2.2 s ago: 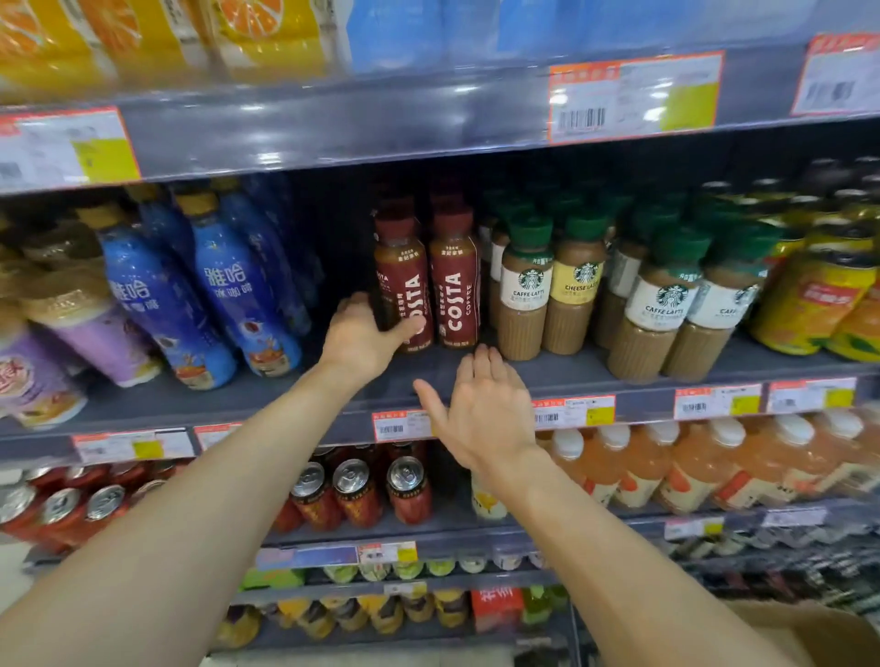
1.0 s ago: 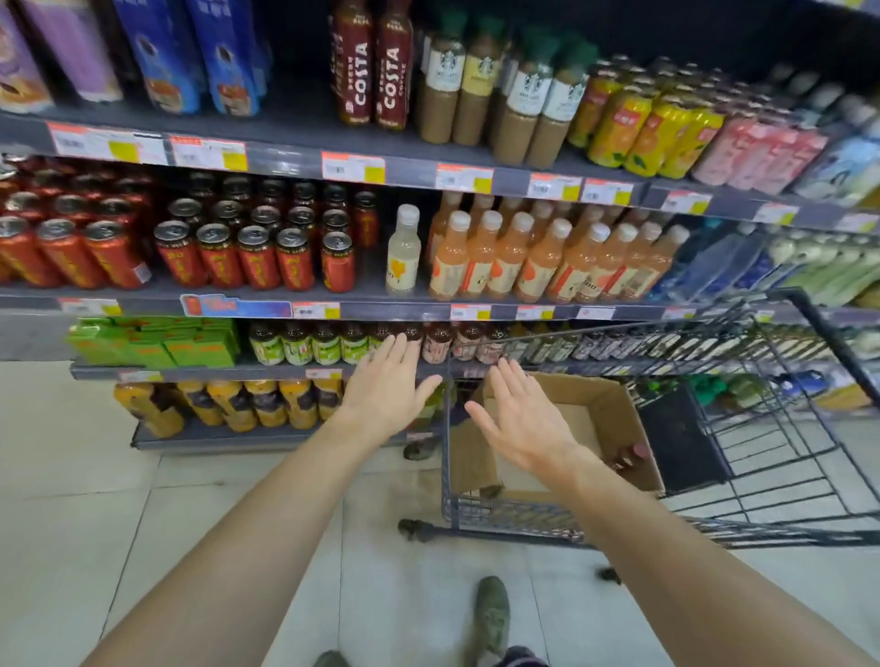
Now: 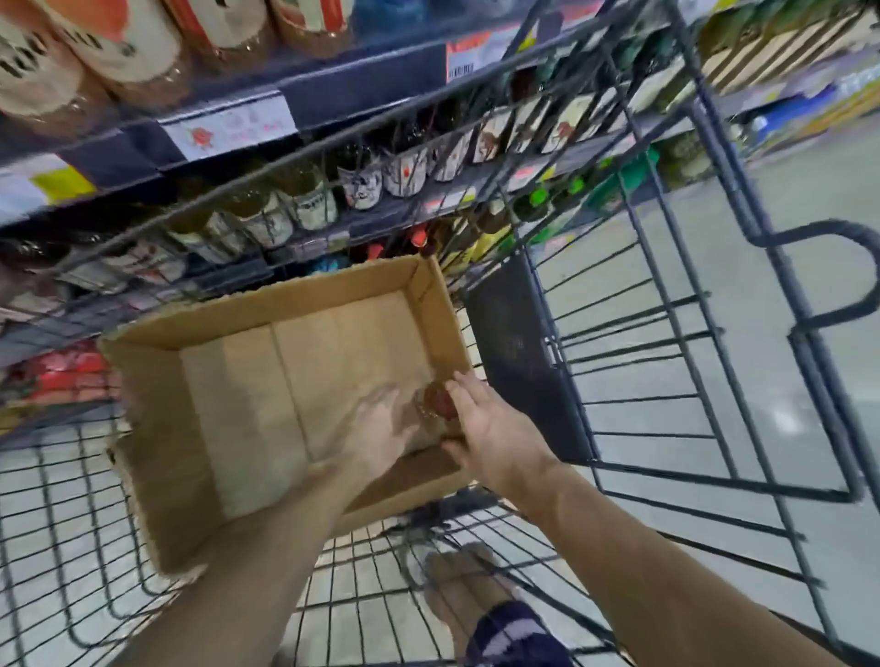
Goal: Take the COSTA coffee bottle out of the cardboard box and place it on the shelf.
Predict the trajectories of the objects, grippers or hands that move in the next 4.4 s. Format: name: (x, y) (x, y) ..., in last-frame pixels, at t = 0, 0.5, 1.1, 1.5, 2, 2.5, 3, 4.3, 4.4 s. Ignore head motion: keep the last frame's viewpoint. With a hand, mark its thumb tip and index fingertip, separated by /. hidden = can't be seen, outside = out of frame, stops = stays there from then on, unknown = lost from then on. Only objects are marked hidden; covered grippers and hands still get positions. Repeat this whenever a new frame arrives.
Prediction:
dark red COSTA coffee bottle: (436, 402) (435, 406) (145, 511) hidden hidden hidden hidden hidden hidden
left hand: (415, 425)/(397, 385) (445, 426)/(435, 385) (159, 555)/(164, 477) unknown
right hand: (444, 431)/(445, 371) (445, 415)/(436, 387) (131, 560)/(121, 493) unknown

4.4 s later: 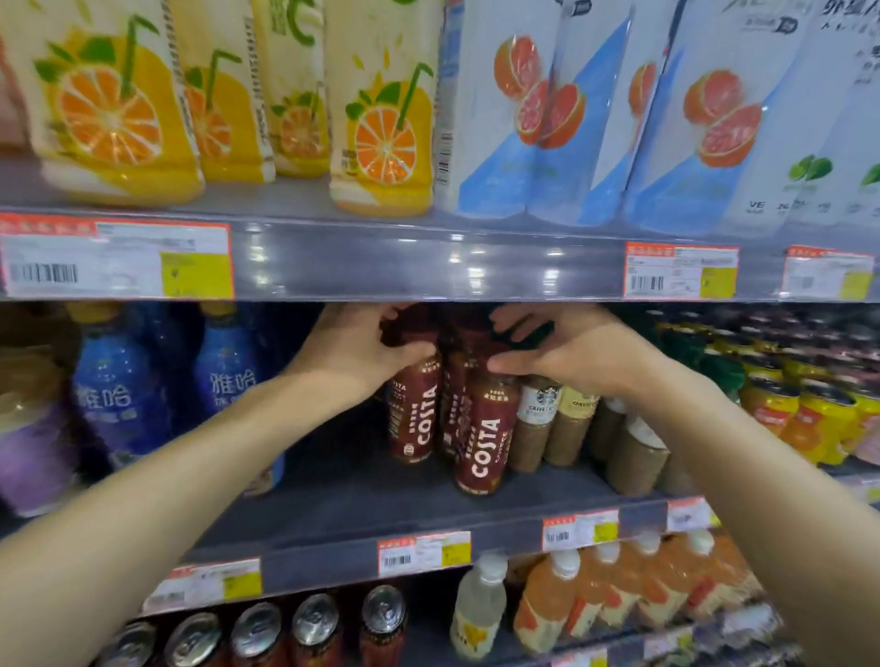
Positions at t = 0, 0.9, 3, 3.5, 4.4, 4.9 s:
dark red COSTA coffee bottle: (414, 396) (428, 418) stops
left hand: (434, 343)/(424, 306) (453, 391)/(447, 345) (380, 319)/(389, 275) (398, 311)/(396, 291) (378, 304)/(393, 277) (567, 341)/(551, 317)
right hand: (485, 364)/(490, 320) (473, 377)/(464, 336) (473, 335)/(464, 327) (472, 333)/(463, 326) (512, 313)/(502, 304) (585, 357)/(570, 323)

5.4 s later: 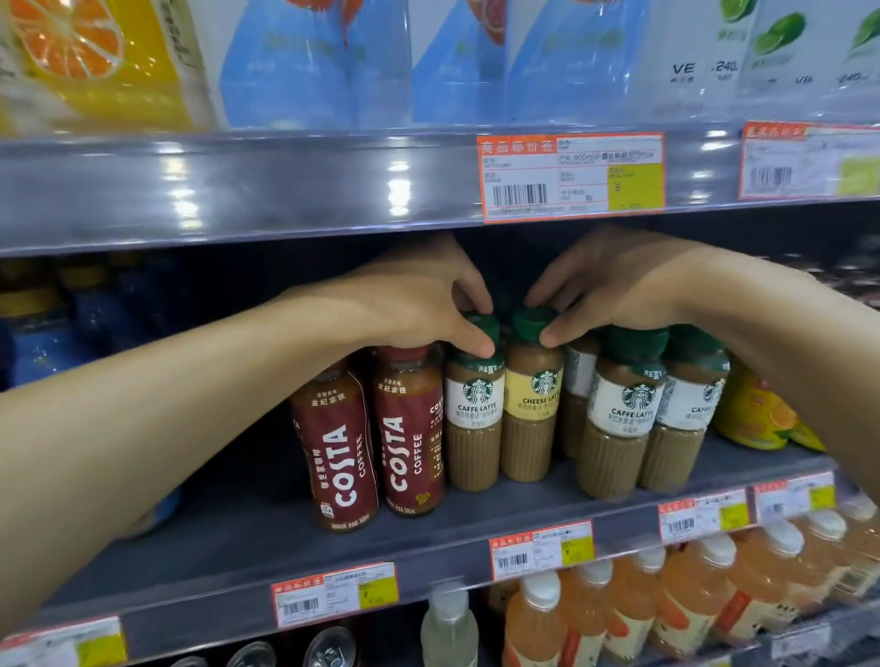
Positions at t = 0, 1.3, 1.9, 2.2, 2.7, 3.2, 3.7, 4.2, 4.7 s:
white-label Starbucks caffe latte bottle: (474, 403) (482, 422) stops
yellow-label Starbucks cheese latte bottle: (531, 393) (547, 411) stops
green-capped Starbucks coffee bottle: hidden (504, 320) (514, 329) (519, 331) (519, 331) (519, 331) (519, 331) (519, 331) hidden
left hand: (499, 350)/(495, 309) (472, 314)/(466, 289) (480, 316)/(482, 300) (452, 296)/(464, 269) (451, 294)/(443, 265) (447, 299)/(451, 277) (457, 309)/(462, 286) (509, 257)/(491, 277) (674, 349)/(659, 309)
right hand: (538, 342)/(519, 304) (503, 306)/(489, 282) (528, 318)/(510, 299) (548, 300)/(510, 287) (499, 293)/(483, 267) (485, 293)/(477, 276) (502, 300)/(494, 282) (588, 270)/(561, 274) (713, 371)/(679, 308)

